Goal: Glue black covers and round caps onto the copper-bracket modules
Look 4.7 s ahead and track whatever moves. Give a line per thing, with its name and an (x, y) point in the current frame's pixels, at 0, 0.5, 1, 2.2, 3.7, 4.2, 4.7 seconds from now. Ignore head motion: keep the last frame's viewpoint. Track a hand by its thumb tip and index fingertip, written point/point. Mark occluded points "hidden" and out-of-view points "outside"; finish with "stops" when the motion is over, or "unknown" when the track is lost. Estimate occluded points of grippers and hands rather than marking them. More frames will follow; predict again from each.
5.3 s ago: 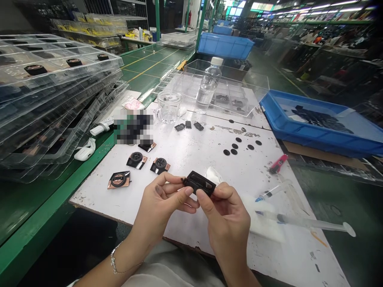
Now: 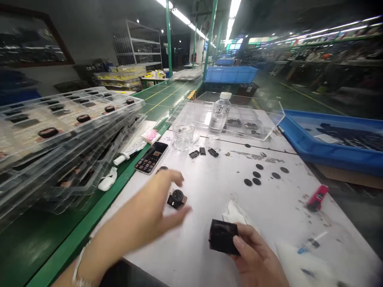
black module with copper bracket and round cap: hidden (235, 256) (236, 263) (230, 252) (237, 256) (230, 266) (229, 261)
large clear glue syringe with purple needle: (323, 279) (323, 279) hidden hidden hidden outside outside
left hand: (182, 201)/(182, 181) (238, 276)/(235, 235) (236, 281)/(234, 244) (222, 253)/(240, 236) (243, 286)/(233, 234) outside/(233, 243) outside/(222, 250)

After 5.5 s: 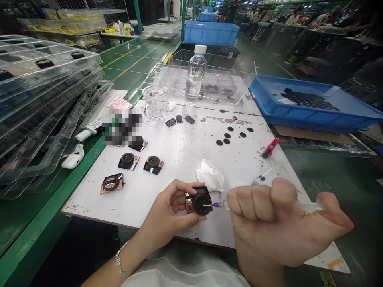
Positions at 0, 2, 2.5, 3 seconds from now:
large clear glue syringe with purple needle: (284, 207) hidden hidden (219, 227)
left hand: (206, 218)/(194, 196) (204, 217)/(193, 195) (204, 215)/(192, 195) (200, 208)/(192, 195)

